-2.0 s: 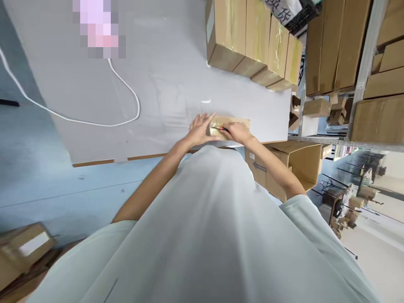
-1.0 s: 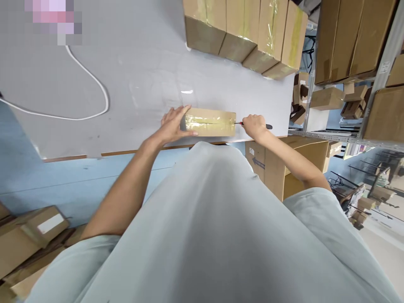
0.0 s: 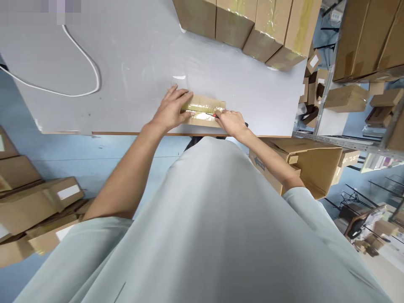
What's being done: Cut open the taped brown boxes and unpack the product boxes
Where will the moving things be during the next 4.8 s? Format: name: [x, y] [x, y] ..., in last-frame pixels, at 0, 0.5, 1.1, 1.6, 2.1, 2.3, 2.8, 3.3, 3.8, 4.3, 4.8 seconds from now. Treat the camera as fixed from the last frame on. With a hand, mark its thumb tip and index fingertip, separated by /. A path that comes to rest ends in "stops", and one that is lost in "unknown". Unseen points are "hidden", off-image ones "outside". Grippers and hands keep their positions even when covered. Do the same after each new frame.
small taped brown cardboard box: [203, 110] [204, 112] [207, 113] [199, 111] [202, 105] [211, 105] [212, 103] [211, 102] [211, 101] [212, 103] [213, 104]
red and black utility knife: [226, 119] [223, 117] [244, 122] [243, 120] [233, 115] [238, 111] [231, 114] [209, 114] [205, 113] [205, 122] [233, 122]
left hand: [204, 113]/[195, 95] [198, 110]/[197, 96] [198, 110]/[199, 99] [183, 109]/[177, 90] [186, 113]/[173, 92] [201, 108]/[196, 98] [193, 90]/[196, 90] [197, 94]/[197, 94] [195, 93]/[197, 94] [194, 92]/[198, 96] [200, 99]/[205, 90]
right hand: [216, 118]/[217, 116] [214, 114]/[213, 113] [238, 118]/[234, 120] [236, 115]/[234, 120] [219, 109]/[223, 113] [229, 109]/[231, 111] [219, 108]/[222, 111] [201, 113]/[204, 119] [197, 113]/[204, 119] [202, 124]/[207, 125] [226, 120]/[230, 124]

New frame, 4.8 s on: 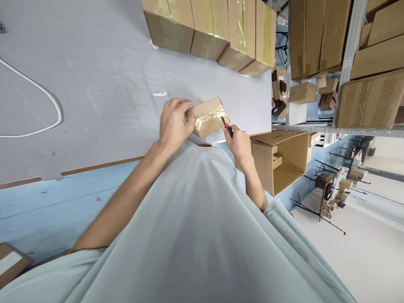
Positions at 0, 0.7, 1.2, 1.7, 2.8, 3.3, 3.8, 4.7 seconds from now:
small taped brown cardboard box: [208, 117] [205, 110] [204, 110] [206, 112] [197, 119] [177, 119] [187, 119] [187, 118]
red and black utility knife: [229, 130] [227, 111] [226, 112] [226, 110] [233, 125] [215, 126] [188, 123] [212, 117]
left hand: [197, 115]/[199, 106] [228, 119]/[219, 108] [224, 118]/[219, 107] [226, 120]/[224, 108] [198, 138]/[191, 115] [167, 132]/[144, 115] [176, 128]/[165, 107] [174, 126]/[162, 108]
right hand: [224, 129]/[226, 132] [223, 111]/[224, 111] [224, 112]/[223, 113] [228, 115]/[226, 117] [230, 116]/[226, 118] [208, 115]/[205, 117] [184, 124]/[183, 122] [202, 117]/[201, 120]

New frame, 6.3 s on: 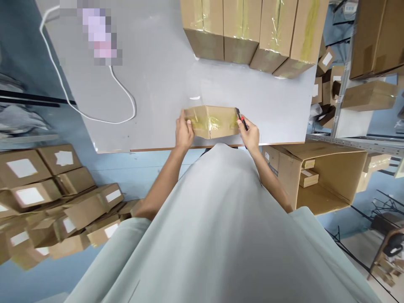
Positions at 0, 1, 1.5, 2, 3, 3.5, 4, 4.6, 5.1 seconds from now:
small taped brown cardboard box: [213, 121] [206, 124] [208, 124] [209, 124] [211, 121] [212, 125] [211, 123] [195, 123] [206, 121]
red and black utility knife: [242, 121] [183, 132] [176, 132] hidden [225, 126] [225, 133] [231, 137] [228, 122] [240, 123]
left hand: [193, 119]/[188, 110] [194, 115]/[194, 113] [194, 115]/[196, 113] [193, 111]/[197, 110] [223, 134]/[227, 122] [224, 139]/[226, 126] [223, 138]/[224, 122] [190, 143]/[179, 117] [193, 125]/[178, 113]
right hand: [236, 119]/[237, 114] [196, 132]/[200, 135] [191, 131]/[199, 134] unknown

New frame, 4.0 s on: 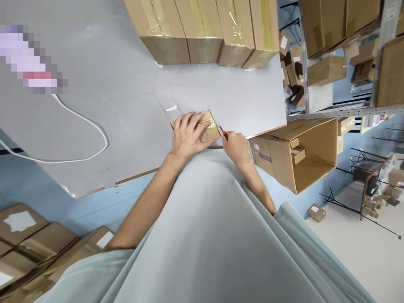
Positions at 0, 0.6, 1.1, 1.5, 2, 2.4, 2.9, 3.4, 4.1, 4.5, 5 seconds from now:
small taped brown cardboard box: [198, 128] [181, 132] [191, 128] [193, 124] [189, 128] [193, 128] [192, 123] [194, 128] [190, 126] [193, 124] [190, 121]
red and black utility knife: [225, 136] [213, 125] [225, 123] [233, 115] [233, 120] stops
left hand: [215, 140]/[211, 124] [184, 153]/[164, 130] [179, 135]/[158, 127] [189, 136]/[185, 124] [191, 141]/[194, 135] [189, 138]/[195, 141] [191, 144]/[197, 145] [198, 139]/[200, 133] [195, 141]/[176, 114] [198, 138]/[178, 111] [198, 135]/[178, 109]
right hand: [225, 138]/[226, 140] [203, 114]/[203, 121] [218, 113]/[215, 114] [228, 111]/[234, 103] [199, 127]/[195, 103] [213, 121]/[198, 104] [202, 98]/[192, 84] [203, 111]/[190, 100] [199, 135]/[190, 125] [218, 122]/[215, 127] [208, 121]/[202, 124]

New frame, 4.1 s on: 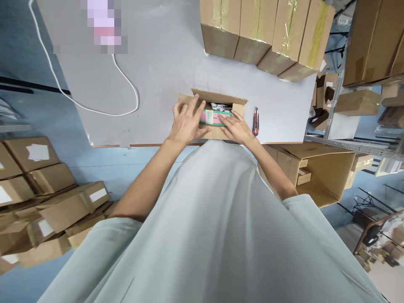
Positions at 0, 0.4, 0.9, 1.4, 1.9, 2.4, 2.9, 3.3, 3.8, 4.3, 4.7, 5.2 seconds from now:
small taped brown cardboard box: [215, 116] [215, 114] [215, 111] [221, 112] [223, 112] [216, 114] [205, 115] [209, 117] [217, 118] [221, 120] [217, 136] [217, 136]
green and pink product box: [215, 118] [215, 118] [215, 118] [220, 118] [219, 117] [219, 118] [218, 118] [219, 121] [217, 118] [217, 118] [217, 110] [210, 66]
left hand: [214, 131]/[207, 101] [219, 129]/[210, 99] [219, 126]/[210, 98] [219, 126]/[212, 99] [218, 126]/[212, 100] [218, 125]/[211, 100] [215, 126]/[210, 101] [213, 130]/[211, 101] [216, 135]/[210, 100] [205, 133]/[206, 97] [212, 130]/[208, 105] [214, 113]/[200, 89]
right hand: [220, 127]/[215, 116] [240, 120]/[237, 124] [232, 116]/[225, 118] [229, 112]/[223, 115] [225, 115]/[221, 113] [227, 111]/[224, 114] [225, 118]/[222, 115] [227, 126]/[227, 118] [225, 125]/[222, 116] [228, 121]/[221, 118] [219, 124]/[231, 114] [215, 89]/[224, 74]

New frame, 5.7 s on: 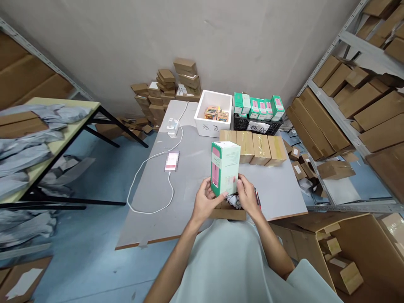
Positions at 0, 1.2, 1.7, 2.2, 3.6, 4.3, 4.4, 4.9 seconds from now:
green and pink product box: [225, 169] [229, 169] [231, 174] [230, 195] [230, 175] [220, 179] [218, 181] [213, 184]
left hand: [227, 192]/[216, 179] [228, 193]/[217, 181] [219, 194]/[215, 186] [207, 178]/[210, 169] [217, 198]/[210, 186] [210, 201]/[210, 192] [209, 202]/[210, 193] [209, 205]/[197, 192]
right hand: [235, 180]/[230, 177] [229, 182]/[241, 160] [235, 182]/[240, 163] unknown

